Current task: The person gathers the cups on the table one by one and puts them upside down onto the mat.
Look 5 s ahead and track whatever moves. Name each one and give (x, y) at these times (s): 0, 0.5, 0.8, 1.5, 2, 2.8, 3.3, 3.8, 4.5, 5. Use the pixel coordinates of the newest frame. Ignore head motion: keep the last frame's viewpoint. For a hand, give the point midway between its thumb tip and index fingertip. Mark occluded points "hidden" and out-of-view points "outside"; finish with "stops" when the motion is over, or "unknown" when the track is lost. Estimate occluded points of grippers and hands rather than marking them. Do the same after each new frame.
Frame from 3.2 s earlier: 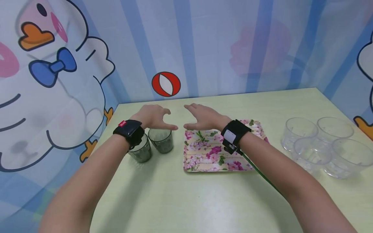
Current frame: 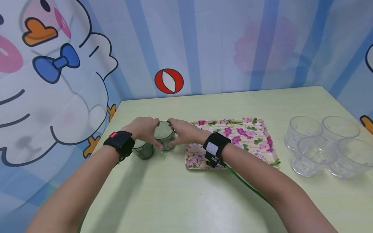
smoky green glass cup: (164, 135) (166, 133) (168, 130) (170, 124) (174, 121) (180, 118) (187, 119) (195, 118) (200, 118) (200, 115)
left hand: (161, 137) (163, 133) (165, 131) (169, 125) (173, 121) (179, 119) (185, 120) (193, 119) (197, 118) (196, 113)
right hand: (169, 131) (170, 130) (172, 127) (175, 122) (178, 119) (185, 117) (192, 118) (200, 117) (204, 117) (206, 114)

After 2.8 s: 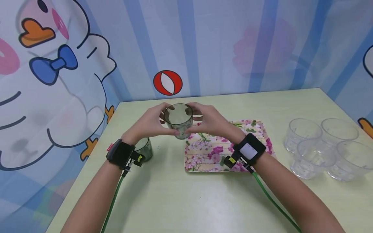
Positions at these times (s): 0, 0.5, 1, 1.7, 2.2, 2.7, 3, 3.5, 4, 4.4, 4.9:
smoky green glass cup: (180, 120) (187, 122) (194, 120) (199, 120) (200, 118) (200, 115) (200, 114) (200, 112) (198, 111) stops
left hand: (178, 121) (184, 122) (192, 121) (197, 120) (196, 115) (202, 121) (202, 121) (198, 119) (195, 117) (194, 116) (193, 114)
right hand: (185, 119) (192, 120) (199, 119) (204, 119) (205, 116) (206, 115) (207, 114) (206, 113) (206, 114) (206, 116) (204, 118)

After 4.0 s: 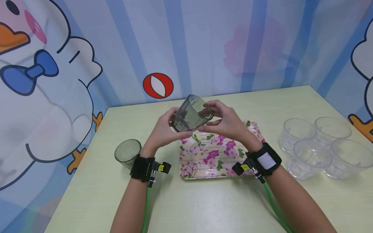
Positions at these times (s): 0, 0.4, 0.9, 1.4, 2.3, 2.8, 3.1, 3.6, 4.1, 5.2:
left hand: (189, 121) (188, 120) (186, 118) (185, 118) (187, 121) (187, 119) (187, 118) (186, 118) (186, 116) (182, 112)

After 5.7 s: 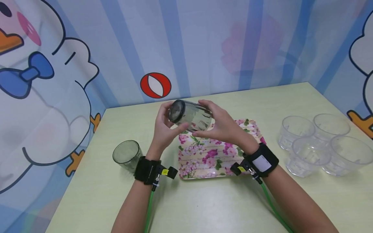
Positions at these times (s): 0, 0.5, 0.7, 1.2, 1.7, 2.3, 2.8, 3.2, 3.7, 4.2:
smoky green glass cup: (190, 115) (191, 118) (191, 119) (191, 119) (192, 117) (192, 116) (192, 116) (192, 117) (194, 120) (194, 123)
left hand: (181, 112) (184, 114) (184, 115) (184, 114) (184, 112) (184, 112) (184, 113) (184, 113) (188, 115) (189, 118)

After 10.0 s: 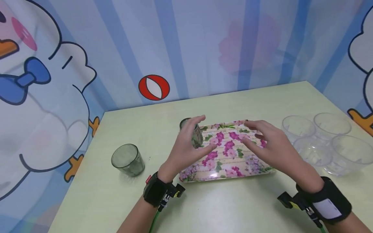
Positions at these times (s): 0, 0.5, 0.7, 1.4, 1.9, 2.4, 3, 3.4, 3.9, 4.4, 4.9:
clear plastic cup: (311, 154) (311, 154) (311, 154) (311, 154) (311, 154) (311, 154) (311, 154) (310, 156) (310, 157) (309, 156) (304, 151)
left hand: (208, 130) (225, 135) (232, 137) (257, 146) (276, 147) (284, 147) (290, 147) (292, 152) (293, 151) (292, 151) (288, 147)
right hand: (238, 131) (270, 140) (279, 143) (312, 155) (320, 158) (316, 159) (311, 156) (310, 155) (309, 154) (308, 154) (303, 149)

